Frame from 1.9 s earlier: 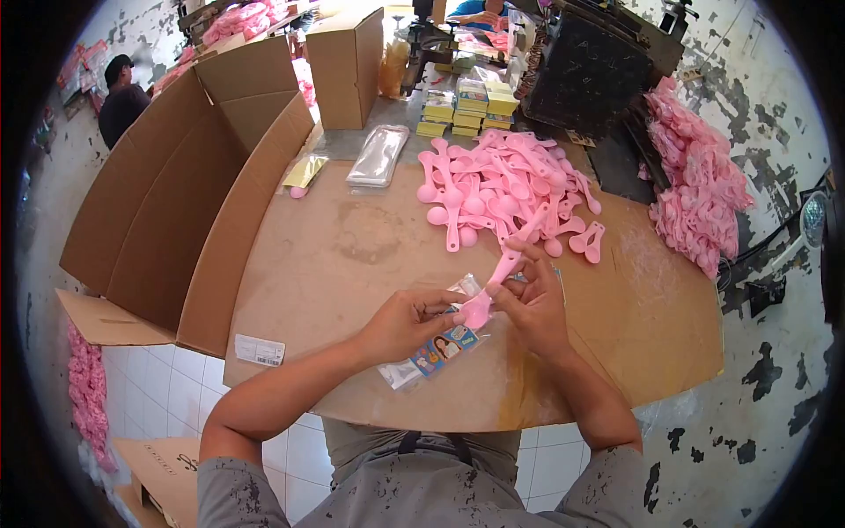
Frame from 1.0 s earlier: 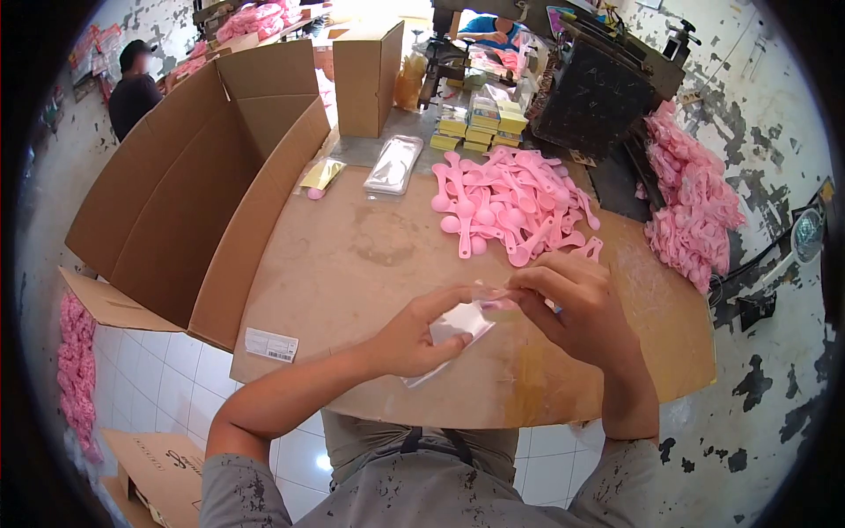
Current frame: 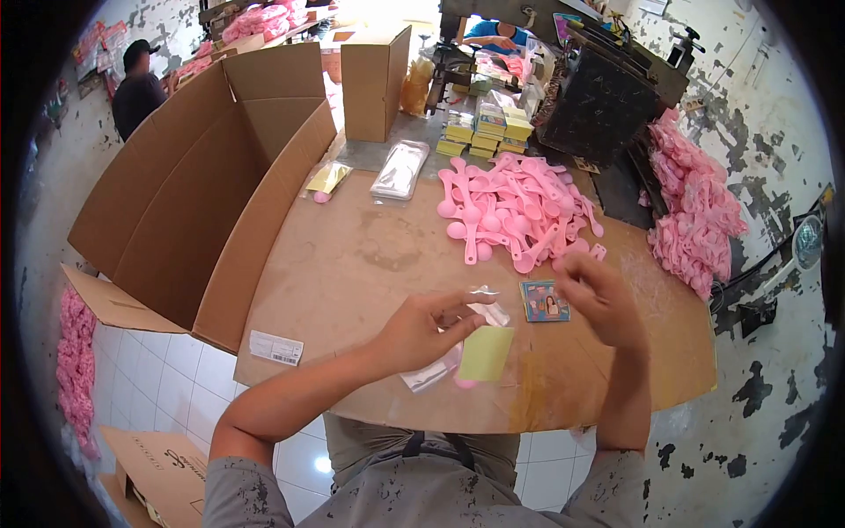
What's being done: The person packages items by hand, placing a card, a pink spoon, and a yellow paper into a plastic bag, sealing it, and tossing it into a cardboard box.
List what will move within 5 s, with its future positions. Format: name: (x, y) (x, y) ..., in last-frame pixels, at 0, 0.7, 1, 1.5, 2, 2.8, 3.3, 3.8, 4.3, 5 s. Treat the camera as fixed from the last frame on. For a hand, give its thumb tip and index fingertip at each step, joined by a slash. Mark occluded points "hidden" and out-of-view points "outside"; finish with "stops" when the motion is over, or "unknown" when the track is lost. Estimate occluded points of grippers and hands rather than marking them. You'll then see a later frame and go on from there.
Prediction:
clear plastic bag: (483, 342) (482, 332) (486, 334) (489, 330) (489, 333) (486, 319) (280, 157) hidden hidden hidden
blue picture card with yellow back: (485, 354) (483, 340) (487, 338) (490, 331) (489, 332) (488, 317) (284, 162) hidden hidden hidden
pink plastic spoon: (467, 378) (471, 368) (475, 366) (476, 359) (477, 363) (475, 349) (272, 149) hidden hidden hidden
clear plastic bag: (433, 362) (433, 362) (433, 362) (433, 362) (433, 362) (433, 362) (433, 362) (463, 335) (465, 336) (468, 342)
blue picture card with yellow back: (545, 301) (545, 301) (545, 301) (545, 301) (545, 301) (545, 301) (545, 301) (546, 286) (514, 308) (502, 314)
left hand: (478, 327)/(487, 304) (475, 304)/(481, 284) (477, 310)/(485, 291) (471, 307)/(479, 299) (471, 309)/(479, 300) (476, 309)/(483, 289) (437, 261)/(437, 246) (457, 309)/(457, 291) (463, 295)/(460, 287) (477, 322)/(483, 292)
right hand: (559, 288)/(566, 292) (609, 300)/(607, 284) (505, 320)/(498, 297) (514, 306)/(505, 299) (512, 311)/(506, 303) (509, 320)/(500, 294) (551, 293)/(552, 271) (548, 286)/(553, 280) (522, 314)/(513, 303) (511, 305)/(507, 289)

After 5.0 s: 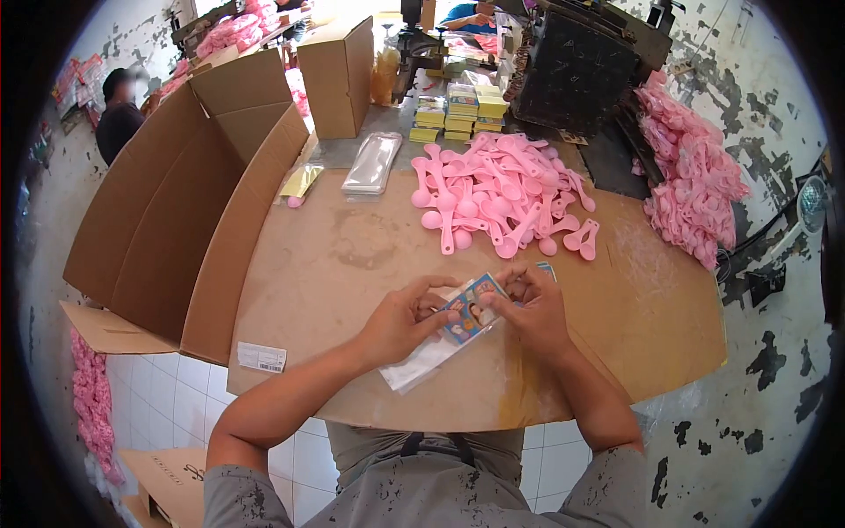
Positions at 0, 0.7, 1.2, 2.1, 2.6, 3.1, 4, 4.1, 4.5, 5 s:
clear plastic bag: (433, 343) (422, 343) (420, 345) (409, 344) (409, 343) (400, 337) (397, 353) (407, 351) (410, 333) (416, 328)
blue picture card with yellow back: (471, 309) (425, 341) (424, 341) (421, 339) (407, 349) (405, 352) (400, 362) (410, 359) (409, 345) (424, 326)
pink plastic spoon: (578, 235) (577, 250) (533, 285) (477, 275) (416, 352) (452, 310) hidden hidden hidden hidden
left hand: (453, 317)/(458, 284) (448, 311)/(458, 296) (448, 307)/(460, 290) (450, 307)/(463, 286) (446, 304)/(459, 291) (451, 330)/(463, 290) (440, 315)/(449, 275) (446, 317)/(453, 279) (440, 305)/(447, 268) (433, 283)/(444, 268)
right hand: (488, 297)/(483, 279) (576, 256)/(582, 229) (539, 288)/(530, 264) (485, 277)/(498, 220) (473, 292)/(464, 272) (478, 301)/(479, 289) (462, 291)/(456, 267) (475, 271)/(469, 252) (615, 286)/(620, 288) (675, 285)/(677, 253)

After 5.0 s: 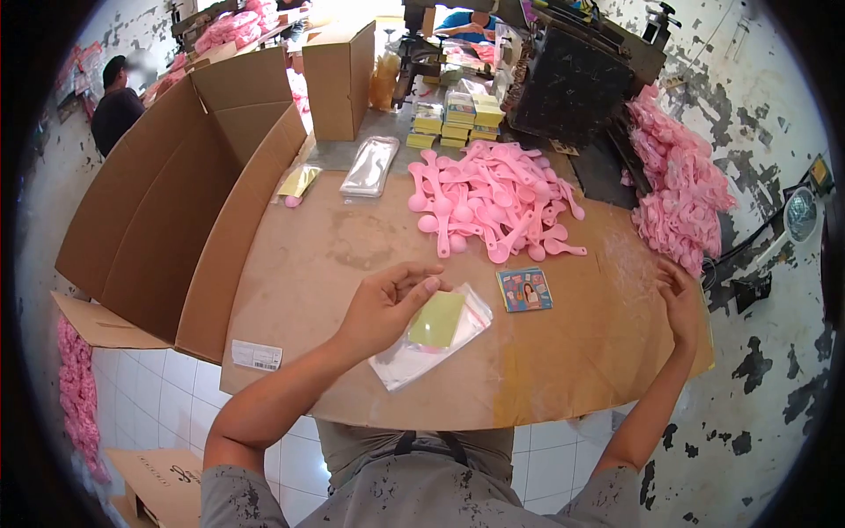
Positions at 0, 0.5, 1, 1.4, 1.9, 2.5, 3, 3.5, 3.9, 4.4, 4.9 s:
clear plastic bag: (436, 317) (441, 314) (448, 316) (455, 320) (454, 326) (450, 324) (422, 276) hidden hidden hidden hidden
blue picture card with yellow back: (437, 318) (441, 314) (448, 316) (455, 321) (452, 326) (449, 323) (421, 272) hidden hidden hidden hidden
pink plastic spoon: hidden hidden (444, 343) (452, 350) (452, 359) (451, 358) (437, 315) hidden hidden hidden hidden
clear plastic bag: (425, 351) (425, 351) (425, 351) (425, 351) (425, 351) (425, 351) (425, 351) (425, 351) (436, 334) (436, 309) (444, 315)
blue picture card with yellow back: (524, 289) (524, 289) (524, 289) (524, 289) (524, 289) (524, 289) (524, 289) (524, 289) (486, 285) (480, 293) (490, 282)
left hand: (433, 283)/(443, 269) (434, 286)/(440, 275) (437, 291)/(446, 285) (437, 295)/(449, 283) (438, 299)/(445, 291) (431, 304)/(440, 291) (405, 285)/(410, 268) (436, 310)/(437, 284) (436, 302)/(435, 289) (430, 292)/(428, 276) (443, 314)/(442, 276)
right hand: (661, 290)/(664, 260) (602, 267)/(597, 254) (471, 296)/(465, 282) (482, 295)/(472, 287) (474, 302)/(467, 296) (473, 305)/(468, 285) (490, 299)/(486, 280) (536, 285)/(539, 266) (508, 288)/(503, 277) (496, 291)/(490, 278) (505, 282)/(504, 263)

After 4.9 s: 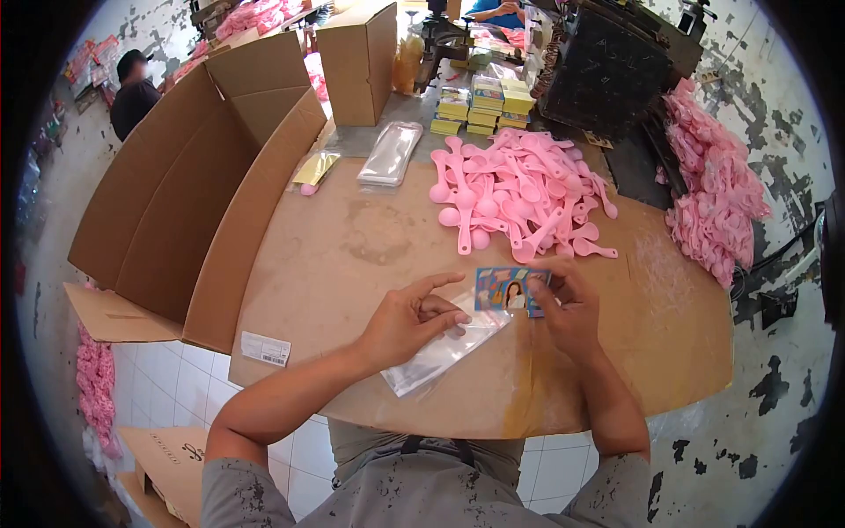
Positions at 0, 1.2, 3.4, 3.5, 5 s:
clear plastic bag: (442, 346) (436, 348) hidden (415, 384) (430, 386)
blue picture card with yellow back: (510, 289) (447, 334) hidden (440, 352) (437, 340)
pink plastic spoon: (594, 248) (586, 256) hidden (451, 343) (445, 334)
right hand: (527, 288)/(527, 267) (594, 270)/(594, 260) unknown

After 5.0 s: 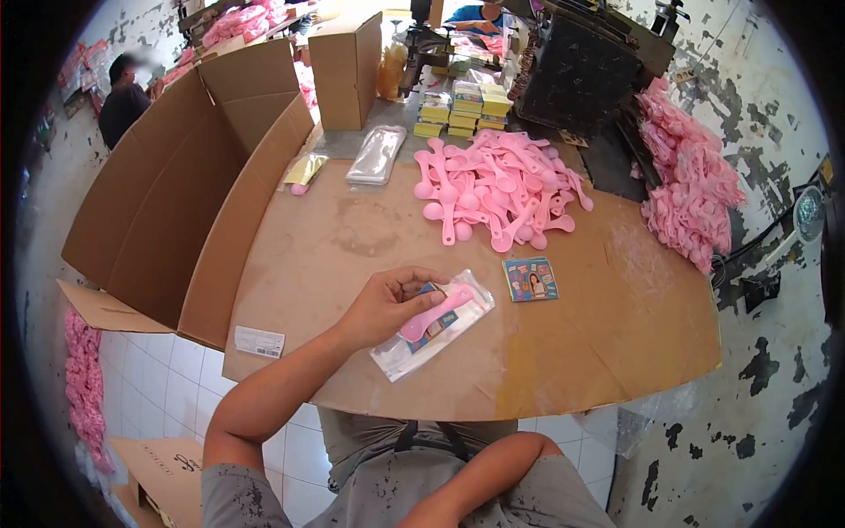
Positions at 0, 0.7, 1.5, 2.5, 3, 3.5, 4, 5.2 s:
blue picture card with yellow back: (428, 318) (428, 320) hidden (420, 309) (432, 335) (433, 335) (435, 335) (437, 318)
pink plastic spoon: (436, 313) (436, 316) hidden (431, 303) (438, 328) (460, 300) (423, 367) (437, 354)

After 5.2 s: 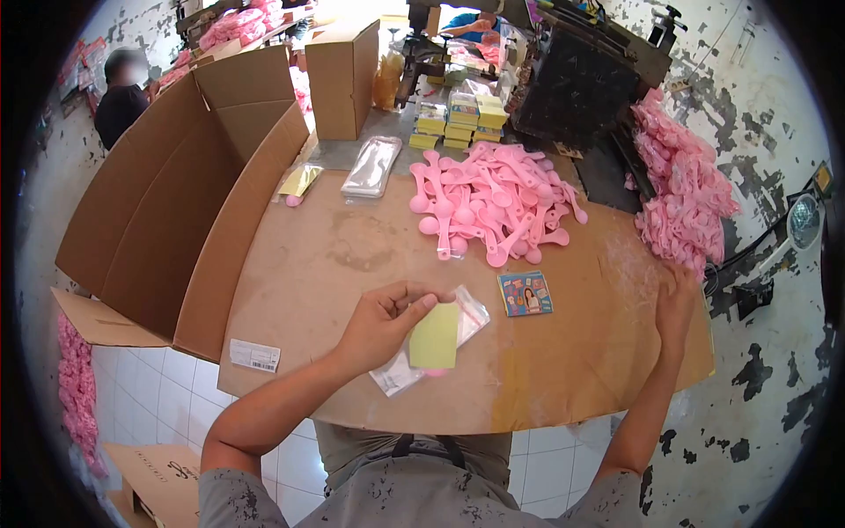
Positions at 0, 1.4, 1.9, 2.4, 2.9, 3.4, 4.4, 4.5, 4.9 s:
clear plastic bag: (434, 333) (450, 334) (450, 323) (222, 167) hidden hidden hidden hidden hidden
blue picture card with yellow back: (434, 335) (450, 332) (450, 320) (222, 171) hidden hidden hidden hidden hidden
pink plastic spoon: (434, 371) (453, 366) (455, 357) (219, 141) hidden hidden hidden hidden hidden
clear plastic bag: (407, 366) (407, 366) (407, 366) (407, 366) (436, 338) (435, 343) (430, 343) (431, 342) (424, 343)
blue picture card with yellow back: (526, 293) (526, 293) (526, 293) (526, 293) (516, 292) (496, 290) (450, 323) (447, 322) (443, 317)
left hand: (432, 301)/(444, 292) (433, 312)/(444, 303) (436, 308)/(442, 292) (387, 269)/(386, 241) (434, 312)/(431, 299) (444, 315)/(444, 292) (443, 321)/(449, 291) (442, 321)/(449, 291) (440, 316)/(448, 298)
right hand: (663, 282)/(664, 258) (477, 311)/(467, 295) (472, 326)/(463, 308) (535, 289)/(537, 269) (524, 289)/(523, 276) (509, 287)/(511, 268) (478, 327)/(469, 304) (498, 292)/(490, 272) (517, 219)/(523, 205)

